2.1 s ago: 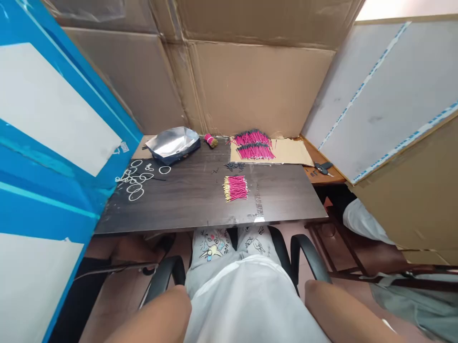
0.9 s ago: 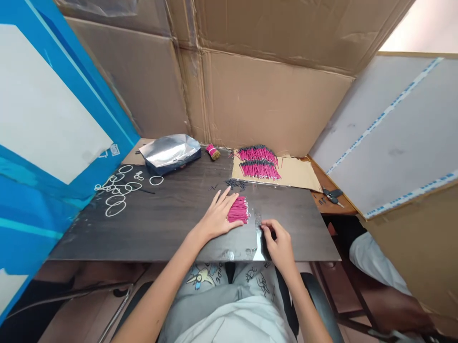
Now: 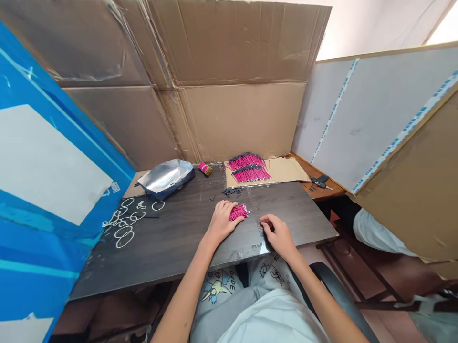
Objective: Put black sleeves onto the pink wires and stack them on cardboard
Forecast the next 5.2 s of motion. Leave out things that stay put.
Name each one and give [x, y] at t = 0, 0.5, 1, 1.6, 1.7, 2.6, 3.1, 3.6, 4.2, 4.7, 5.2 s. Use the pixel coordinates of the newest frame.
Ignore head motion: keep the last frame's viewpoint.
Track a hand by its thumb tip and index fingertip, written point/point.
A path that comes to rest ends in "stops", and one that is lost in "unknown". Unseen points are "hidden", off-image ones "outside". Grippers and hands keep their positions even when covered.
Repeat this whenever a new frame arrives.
bunch of pink wires with gold tips: [238, 212] [235, 207] [238, 202] [237, 204] [237, 203] [239, 214] [237, 213] [233, 211] stops
left hand: [243, 217]/[239, 205] [241, 209]/[240, 201] [242, 206]/[242, 198] [242, 209]/[242, 197] [242, 209]/[241, 197] [234, 218]/[247, 212] [230, 216]/[244, 216] [226, 214]/[240, 216] [228, 208]/[242, 212] [228, 200]/[216, 208] [217, 196]/[214, 202]
right hand: [265, 223]/[260, 223] [244, 181]/[239, 182] [243, 184]/[239, 186] [239, 189]/[235, 191] [239, 189]/[235, 190] [242, 184]/[238, 186] [240, 188]/[236, 189] [239, 194]/[231, 188] [234, 188]/[231, 189] [240, 189]/[235, 187] [245, 189]/[241, 187]

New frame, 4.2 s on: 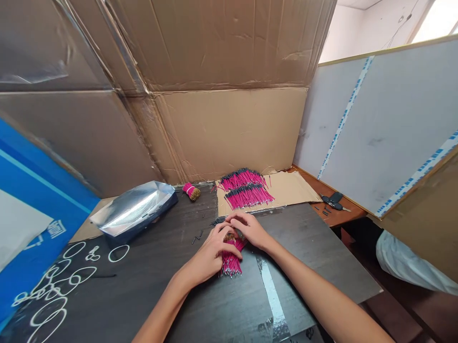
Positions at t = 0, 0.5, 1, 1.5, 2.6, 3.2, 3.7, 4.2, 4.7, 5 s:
bunch of pink wires with gold tips: [232, 255] [234, 256] [233, 256] [233, 256] [235, 252] [232, 248] [231, 247] [224, 248] [225, 258] [226, 255]
left hand: [224, 255]/[244, 262] [223, 241]/[206, 256] [208, 235]/[204, 244] [206, 247]/[204, 251] [242, 247]/[228, 250] [237, 250]/[230, 248] [233, 254]/[234, 246] [230, 254]/[233, 244] [228, 239]/[229, 243] [228, 236]/[229, 240]
right hand: [232, 223]/[227, 224] [240, 222]/[232, 220] [246, 221]/[240, 219] [260, 245]/[241, 232] [249, 246]/[242, 236] [246, 248]/[245, 240] [249, 244]/[244, 239] [248, 239]/[244, 238] [244, 222]/[245, 224] [241, 225]/[242, 226]

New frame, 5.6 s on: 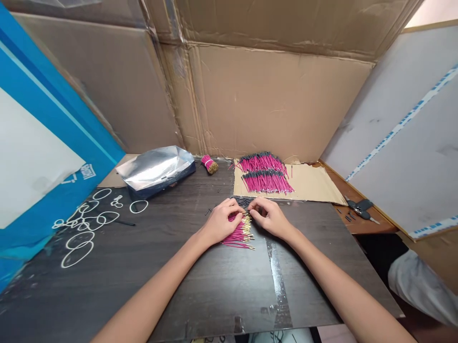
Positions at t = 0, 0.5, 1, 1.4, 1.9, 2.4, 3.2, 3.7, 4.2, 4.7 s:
single pink wire: [236, 215] [237, 214] [238, 212] [241, 209] [242, 212] [242, 210] [238, 207] [237, 212] [244, 205] [289, 183]
small black sleeve: [248, 212] [247, 211] [248, 209] [247, 209] [248, 209] [249, 208] [247, 206] [240, 197] [237, 199] [284, 174]
left hand: [241, 214]/[246, 217] [242, 213]/[247, 215] [242, 211]/[248, 211] [243, 211]/[249, 208] [244, 212]/[248, 211] [244, 211]/[248, 211] [245, 208]/[246, 205] [243, 205]/[240, 196] [236, 198]/[237, 190] [232, 202]/[237, 203]
right hand: [252, 212]/[250, 213] [252, 212]/[249, 210] [252, 211]/[250, 208] [252, 212]/[248, 206] [252, 212]/[248, 206] [252, 211]/[248, 206] [252, 210]/[248, 207] [237, 223]/[237, 228] [252, 207]/[251, 210] [296, 188]/[295, 191]

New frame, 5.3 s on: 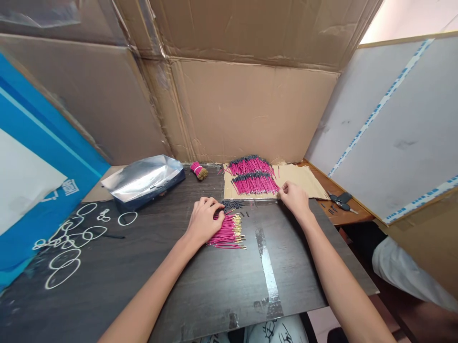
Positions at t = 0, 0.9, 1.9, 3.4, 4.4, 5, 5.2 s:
left hand: [222, 212]/[225, 211] [229, 218]/[227, 222] [228, 210]/[228, 217] [231, 212]/[231, 219] [230, 210]/[229, 217] [229, 209]/[230, 213] [230, 210]/[230, 213]
right hand: [282, 190]/[283, 192] [246, 218]/[244, 218] [244, 213]/[242, 214] [240, 216]/[240, 214] [247, 210]/[245, 212] [244, 211]/[241, 212] [242, 213]/[240, 212]

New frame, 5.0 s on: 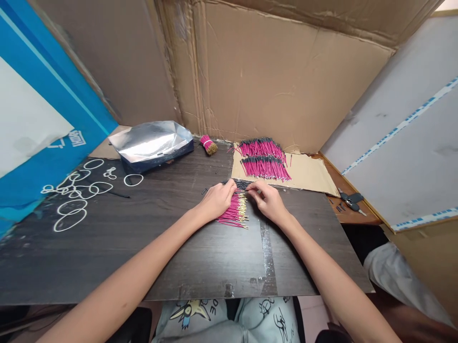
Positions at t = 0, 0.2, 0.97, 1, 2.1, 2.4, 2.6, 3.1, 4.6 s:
single pink wire: [236, 191] [237, 192] [238, 192] [239, 192] [239, 191] [237, 191] [240, 193] [235, 188] [235, 182]
small black sleeve: [245, 191] [245, 193] [246, 192] [245, 191] [240, 184] [237, 182] [235, 181] [230, 178] [229, 175]
left hand: [235, 188]/[234, 192] [235, 188]/[234, 192] [238, 189]/[237, 195] [238, 190]/[237, 196] [241, 188]/[237, 190] [241, 186]/[235, 175] [242, 184]/[234, 170] [234, 176]/[226, 165] [232, 174]/[222, 164]
right hand: [251, 192]/[247, 193] [248, 194]/[246, 192] [248, 191]/[248, 187] [248, 191]/[249, 187] [233, 200]/[234, 203] [238, 200]/[239, 206] [238, 199]/[239, 204] [238, 199]/[240, 196] [243, 190]/[242, 192]

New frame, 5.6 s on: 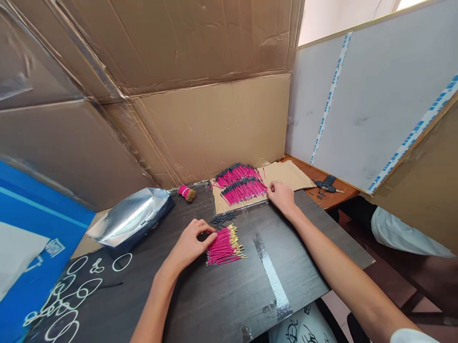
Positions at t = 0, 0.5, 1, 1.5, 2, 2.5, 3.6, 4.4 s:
single pink wire: hidden hidden hidden [221, 234] [222, 227] [222, 225] [219, 223] [217, 224]
left hand: [217, 235]/[216, 237] [224, 236]/[222, 238] [224, 236]/[225, 239] [229, 234]/[228, 237] [223, 226]/[223, 234] [224, 224]/[221, 233] [221, 221]/[223, 233] [223, 223]/[225, 227]
right hand: [270, 189]/[270, 191] [248, 206]/[246, 207] [236, 218]/[237, 217] [236, 215]/[237, 217] [235, 219]/[235, 221] [237, 215]/[236, 218] [231, 224]/[232, 226] [231, 225]/[232, 227]

